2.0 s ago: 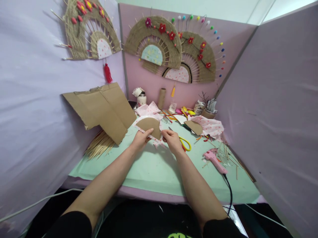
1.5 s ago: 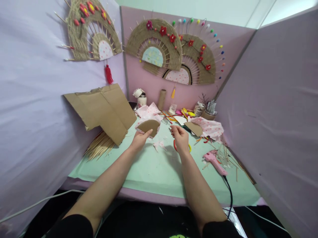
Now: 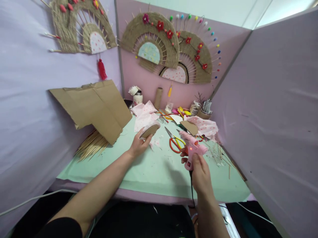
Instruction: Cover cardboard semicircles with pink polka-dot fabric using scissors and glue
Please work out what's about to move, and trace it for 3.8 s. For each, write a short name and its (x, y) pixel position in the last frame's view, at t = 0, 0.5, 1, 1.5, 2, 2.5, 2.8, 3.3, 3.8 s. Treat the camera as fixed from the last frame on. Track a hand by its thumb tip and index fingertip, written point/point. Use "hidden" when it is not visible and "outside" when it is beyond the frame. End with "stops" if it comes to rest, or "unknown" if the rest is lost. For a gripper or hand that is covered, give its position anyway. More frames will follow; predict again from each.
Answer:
pink hot glue gun: (193, 147) (173, 143) (173, 144) stops
right hand: (193, 152)/(184, 150) (174, 148)/(167, 149) (174, 148)/(167, 150) (174, 149)/(167, 151) (173, 148)/(167, 152) (174, 149)/(168, 152) (175, 149)/(169, 152) stops

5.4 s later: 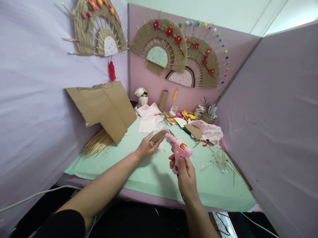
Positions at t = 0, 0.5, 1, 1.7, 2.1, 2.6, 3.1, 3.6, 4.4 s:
cardboard semicircle with pink fabric: (158, 136) (155, 132) (154, 131) (160, 138) (161, 139) (159, 138) (162, 142) (162, 143) (163, 147)
pink hot glue gun: (180, 149) (194, 150) (208, 160) (211, 164) stops
left hand: (160, 141)/(162, 134) (158, 135)/(158, 130) (155, 132)/(156, 127) (160, 141)/(163, 136) (161, 140)/(163, 136) (161, 138)/(162, 134) (162, 143)/(164, 138) (163, 145)/(165, 141) (162, 149)/(166, 145)
right hand: (180, 157)/(172, 157) (195, 156)/(185, 153) (208, 163)/(213, 163) (164, 134)/(162, 133) (172, 131)/(169, 138) (174, 130)/(165, 134) (174, 129)/(167, 136) (169, 134)/(166, 139) unknown

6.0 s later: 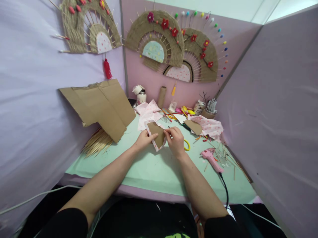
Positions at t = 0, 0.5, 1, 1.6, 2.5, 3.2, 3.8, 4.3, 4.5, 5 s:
cardboard semicircle with pink fabric: (156, 135) (150, 129) (154, 133) (157, 135) (160, 144) (159, 140) (157, 137) stops
left hand: (159, 134)/(158, 130) (152, 127)/(152, 124) (155, 131)/(156, 128) (159, 135)/(160, 131) (161, 144)/(162, 140) (160, 140)/(162, 136) (159, 136)/(160, 132) (157, 132)/(157, 128) stops
right hand: (165, 132)/(163, 133) (182, 126)/(179, 126) unknown

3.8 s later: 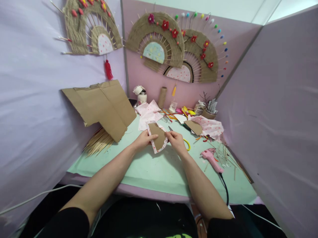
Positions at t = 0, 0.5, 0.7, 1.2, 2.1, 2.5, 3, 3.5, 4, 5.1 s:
pink hot glue gun: (211, 159) (211, 159) (211, 159) (211, 159) (211, 155) (228, 143) (174, 140) (167, 140) (168, 141) (171, 140)
left hand: (159, 136)/(160, 132) (157, 132)/(158, 128) (158, 132)/(158, 128) (158, 132)/(158, 129) (153, 129)/(153, 129) (156, 132)/(156, 129) (159, 135)/(159, 132) (159, 138)/(158, 139) (159, 138)/(159, 138) (160, 138)/(160, 137)
right hand: (166, 131)/(166, 138) (165, 132)/(165, 140) (166, 131)/(166, 140) (165, 133)/(165, 138) (208, 156)/(213, 159) (222, 146)/(216, 144) (176, 146)/(169, 145) (170, 149)/(166, 147) (170, 149)/(166, 150) (172, 148)/(168, 150)

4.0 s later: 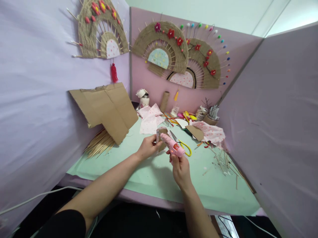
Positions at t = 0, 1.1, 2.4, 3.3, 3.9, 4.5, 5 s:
cardboard semicircle with pink fabric: (161, 138) (161, 139) (162, 139) (162, 138) (162, 137) (162, 142) (165, 148)
pink hot glue gun: (173, 146) (175, 146) (179, 146) (176, 146) (178, 147) (216, 163) (217, 167)
right hand: (173, 154)/(168, 155) (174, 153)/(171, 155) (175, 153)/(173, 153) (173, 152)/(173, 153) (175, 154)/(173, 153) (214, 164)/(218, 164) (194, 143)/(191, 143)

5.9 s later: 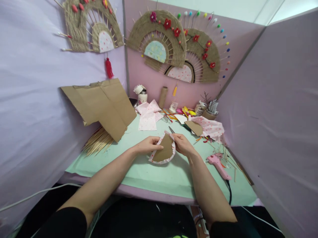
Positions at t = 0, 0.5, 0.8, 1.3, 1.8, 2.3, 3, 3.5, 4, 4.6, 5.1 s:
cardboard semicircle with pink fabric: (163, 149) (163, 148) (163, 147) (163, 153) (161, 153) (161, 157) (160, 155) (160, 153) (161, 151) (162, 148) (162, 146)
left hand: (164, 148)/(167, 146) (164, 147)/(166, 145) (163, 146)/(166, 143) (163, 153)/(166, 151) (162, 152)/(164, 151) (162, 156)/(162, 156) (161, 155)/(162, 155) (161, 152)/(164, 152) (163, 149)/(165, 148) (163, 146)/(165, 144) (163, 143)/(163, 142)
right hand: (169, 135)/(166, 140) (169, 136)/(164, 138) (171, 134)/(167, 140) (170, 134)/(168, 141) (167, 137)/(168, 143) (168, 137)/(169, 146) (168, 137)/(170, 145) (168, 137)/(168, 144) (168, 136)/(168, 143) (168, 136)/(168, 142) (168, 135)/(168, 140)

